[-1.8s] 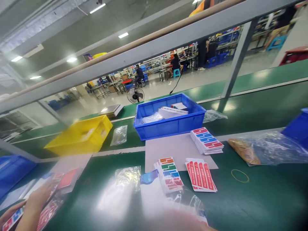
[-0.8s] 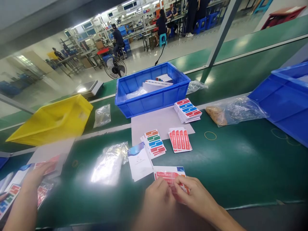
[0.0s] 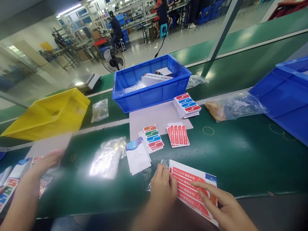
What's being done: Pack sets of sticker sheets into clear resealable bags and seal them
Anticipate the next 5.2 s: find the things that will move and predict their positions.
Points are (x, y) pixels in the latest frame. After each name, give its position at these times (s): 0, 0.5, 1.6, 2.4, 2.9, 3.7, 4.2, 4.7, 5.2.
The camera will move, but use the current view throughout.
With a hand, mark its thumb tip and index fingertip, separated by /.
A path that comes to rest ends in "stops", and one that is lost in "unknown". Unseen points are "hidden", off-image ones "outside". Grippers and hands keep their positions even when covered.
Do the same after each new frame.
sticker set with red top sheet: (193, 191) (196, 190) (181, 184) (184, 200) (179, 188) (176, 188) (178, 188) (203, 165) (194, 166)
clear resealable bag: (158, 176) (157, 178) (181, 184) (184, 196) (179, 186) (176, 186) (177, 186) (201, 161) (192, 163)
white card with blue top: (138, 155) (138, 155) (138, 155) (138, 155) (138, 155) (138, 155) (138, 155) (136, 156) (136, 174)
left hand: (168, 175)/(171, 179) (177, 182)/(180, 185) (172, 176)/(173, 191) (173, 188)/(173, 198) (172, 184)/(172, 183) (175, 187)/(177, 190) (180, 189)/(175, 178) (132, 175)/(138, 167) (132, 189)/(133, 180)
right hand: (197, 192)/(189, 185) (199, 191)/(190, 186) (182, 202)/(183, 172) (190, 189)/(189, 199) (189, 181)/(185, 183) (182, 185)/(180, 191) (189, 179)/(189, 186) (201, 147)/(199, 137) (152, 129)/(152, 125)

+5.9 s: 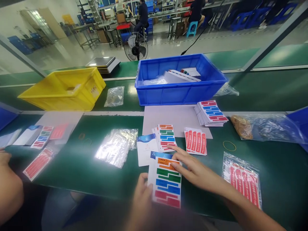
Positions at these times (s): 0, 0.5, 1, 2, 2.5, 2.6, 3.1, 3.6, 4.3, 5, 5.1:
white card with blue top: (159, 175) (175, 187) (171, 185) (180, 187) (175, 182) (174, 182) (179, 179) (180, 183) (174, 182) (174, 178) (174, 178)
multicoloured sticker sheet: (168, 182) (177, 193) (173, 186) hidden hidden hidden hidden hidden hidden hidden hidden
red sticker sheet: (196, 142) (196, 142) (196, 142) (177, 187) (174, 181) (173, 180) (176, 182) (177, 187) (171, 186) stops
clear resealable bag: hidden hidden hidden (115, 148) (115, 148) (114, 148) (114, 149) (114, 148) (129, 153) (178, 166) (178, 166)
left hand: (152, 181)/(152, 179) (168, 188)/(166, 177) (166, 182)/(163, 173) (169, 181)/(168, 170) (116, 157)/(112, 156) (121, 158)/(116, 157) (121, 162)/(123, 165) (120, 160)/(120, 160) (137, 164)/(138, 166) (176, 182)/(178, 186) (175, 182)/(175, 188)
right hand: (174, 163)/(176, 167) (196, 140)/(195, 134) (203, 133)/(204, 135) (185, 186)/(180, 183) (179, 186)/(175, 185) (179, 185)/(175, 185) (183, 184)/(180, 171) (188, 179)/(188, 161) (178, 184)/(171, 178) (179, 180)/(177, 188) (178, 181)/(176, 190)

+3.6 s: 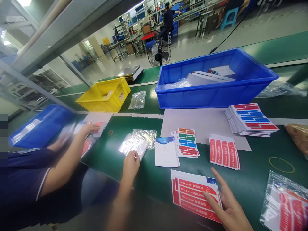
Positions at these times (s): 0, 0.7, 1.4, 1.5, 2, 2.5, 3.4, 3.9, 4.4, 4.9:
white card with blue top: (197, 190) (190, 187) (189, 183) (188, 182) (191, 184) (216, 189) (230, 219) (230, 218) (223, 212) (217, 206)
red sticker sheet: (195, 196) (189, 194) (197, 193) (197, 192) (197, 192) (217, 196) (237, 230) (236, 228) (229, 222) (224, 216)
clear resealable bag: (134, 145) (146, 150) (195, 171) (195, 171) (194, 192) (180, 184) (176, 190) (176, 189) (176, 186) (177, 181)
left hand: (138, 156)/(139, 157) (154, 162)/(154, 164) (192, 188)/(194, 192) (191, 188)/(192, 194) (187, 195)/(187, 200) (172, 181)/(171, 188) (196, 199)/(199, 206) (197, 198)/(200, 204) (196, 195)/(198, 200) (196, 196)/(199, 200)
right hand: (207, 188)/(210, 171) (195, 190)/(188, 184) (196, 186)/(194, 195) (195, 187)/(193, 196) (196, 188)/(195, 197) (225, 198)/(217, 193) (239, 221)/(225, 209) (238, 220)/(223, 208) (233, 214)/(217, 205) (225, 209)/(213, 202)

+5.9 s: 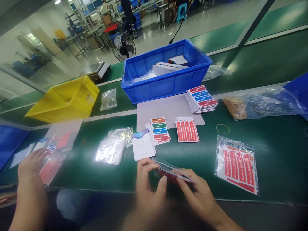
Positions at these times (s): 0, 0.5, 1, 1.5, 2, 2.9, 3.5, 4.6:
red sticker sheet: (173, 175) (176, 188) (174, 189) (176, 192) (179, 182) (174, 178) (175, 179) (256, 167)
clear resealable bag: (173, 173) (176, 185) (174, 186) (176, 190) (178, 179) (173, 175) (175, 177) (254, 163)
left hand: (162, 176)/(160, 169) (169, 182)/(169, 190) (170, 183)/(170, 189) (171, 180)/(172, 187) (167, 176)/(167, 178) (160, 170)/(160, 176) (171, 174)/(170, 180) (143, 159)/(143, 158)
right hand: (178, 181)/(171, 174) (185, 181)/(179, 184) (179, 180)/(177, 186) (179, 181)/(179, 188) (187, 171)/(185, 178) (186, 168)/(185, 175) (182, 172)/(182, 178) (243, 148)/(241, 137)

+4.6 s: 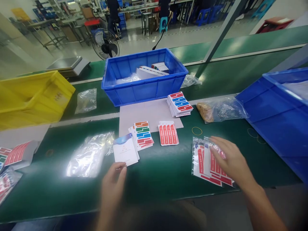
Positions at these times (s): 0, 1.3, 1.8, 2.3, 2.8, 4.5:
red sticker sheet: (221, 164) (214, 164) stops
clear resealable bag: (220, 161) (213, 161) stops
white card with blue top: (125, 150) (125, 150) (124, 151) (120, 154) (115, 163) hidden
multicoloured sticker sheet: (143, 134) (143, 134) (145, 134) (141, 127) (130, 162) (143, 168)
red sticker sheet: (168, 134) (168, 134) (168, 134) (168, 134) (168, 134) (157, 179)
left hand: (125, 168)/(125, 166) (118, 163)/(111, 175) (117, 165)/(113, 172) (111, 165)/(111, 173) (112, 180)/(113, 183) unknown
right hand: (212, 147)/(210, 138) (164, 149)/(163, 140) (142, 128)/(143, 122) (143, 121)/(147, 124) (128, 146)/(130, 149) (153, 166)/(157, 170)

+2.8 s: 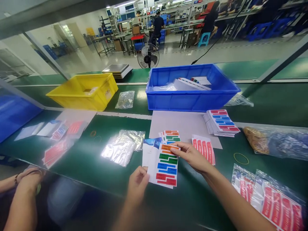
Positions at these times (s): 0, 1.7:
multicoloured sticker sheet: (168, 165) (181, 176)
red sticker sheet: (204, 150) (190, 194)
right hand: (171, 149)/(170, 153) (197, 178)/(199, 184)

